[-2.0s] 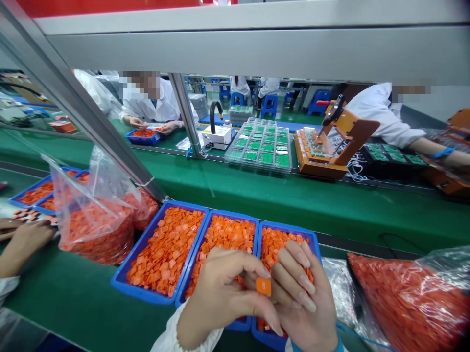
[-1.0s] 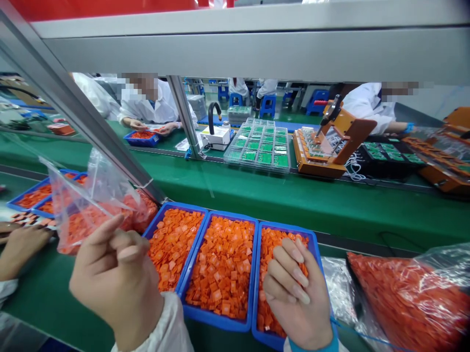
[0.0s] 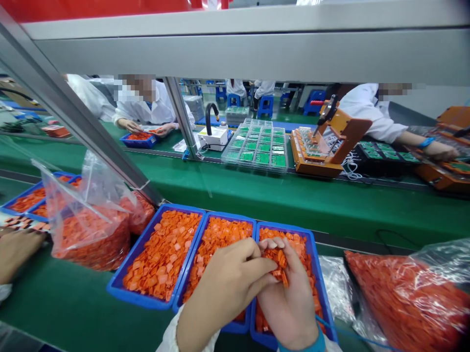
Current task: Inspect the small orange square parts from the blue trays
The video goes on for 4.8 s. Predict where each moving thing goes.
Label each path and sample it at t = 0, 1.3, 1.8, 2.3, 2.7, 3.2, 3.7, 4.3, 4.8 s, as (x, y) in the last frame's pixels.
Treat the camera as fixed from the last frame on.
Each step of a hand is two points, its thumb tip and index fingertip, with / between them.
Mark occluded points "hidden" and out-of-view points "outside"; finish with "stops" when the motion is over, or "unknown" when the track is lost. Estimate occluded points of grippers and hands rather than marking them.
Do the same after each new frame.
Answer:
handful of orange square parts: (278, 264) hidden hidden (291, 266) (280, 276) (282, 270) (282, 270) hidden hidden
left hand: (277, 275)/(275, 271) (273, 305)/(260, 256) (269, 307)/(257, 262) (172, 221)/(164, 210) (253, 275)/(260, 271) (271, 289)/(271, 273) (266, 285)/(267, 278) (231, 261)/(237, 265) (234, 285)/(241, 289)
right hand: (282, 241)/(278, 247) (285, 240)/(293, 270) (285, 241)/(292, 267) (284, 241)/(293, 266) (285, 239)/(292, 259) (286, 239)/(291, 253) (292, 241)/(293, 259) (304, 243)/(314, 266) (308, 242)/(319, 269)

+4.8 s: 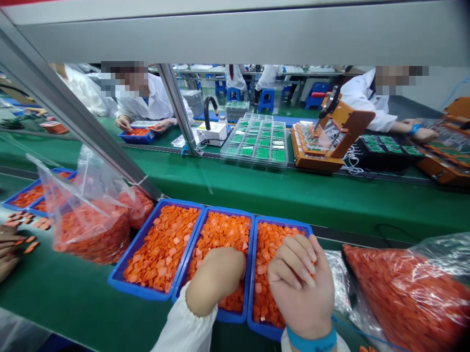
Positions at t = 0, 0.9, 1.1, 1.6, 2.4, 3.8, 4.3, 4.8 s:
small orange square part: hidden hidden hidden (255, 259) (246, 270) hidden hidden hidden
left hand: (231, 277)/(239, 281) (236, 247)/(250, 250) (252, 256)/(269, 260) (255, 261)/(260, 259) (253, 296)/(249, 267) (278, 281)/(275, 266) unknown
right hand: (305, 235)/(315, 261) (292, 242)/(304, 280) (279, 254)/(287, 297) (275, 255)/(283, 295) (274, 259)/(282, 300) unknown

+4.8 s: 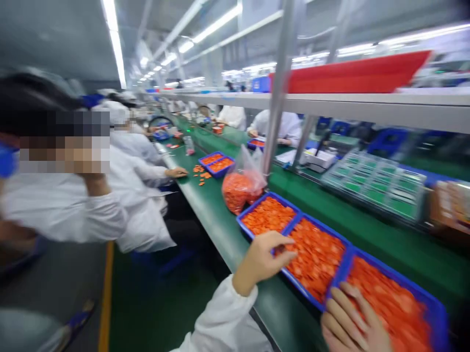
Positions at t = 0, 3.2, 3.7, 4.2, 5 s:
handful of orange square parts: hidden hidden (322, 298) (372, 307) (342, 299)

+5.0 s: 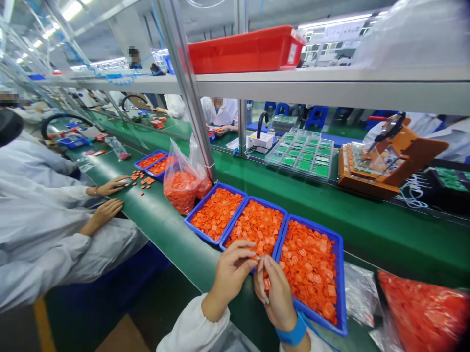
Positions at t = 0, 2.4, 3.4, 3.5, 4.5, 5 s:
handful of orange square parts: (267, 283) hidden hidden hidden (208, 229) (214, 221)
left hand: (255, 259)/(255, 256) (235, 276)/(234, 272) (259, 336)/(266, 337) (238, 288)/(242, 283) unknown
right hand: (265, 257)/(259, 273) (243, 271)/(243, 291) (250, 265)/(254, 275) (247, 261)/(250, 271) (209, 219)/(206, 217) (226, 225)/(227, 226)

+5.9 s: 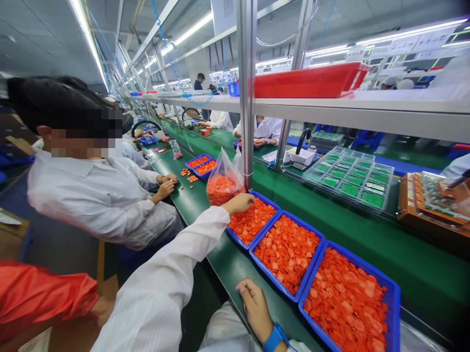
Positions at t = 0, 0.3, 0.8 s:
left hand: (259, 201)/(259, 200) (255, 198)/(255, 197) (229, 316)/(232, 314)

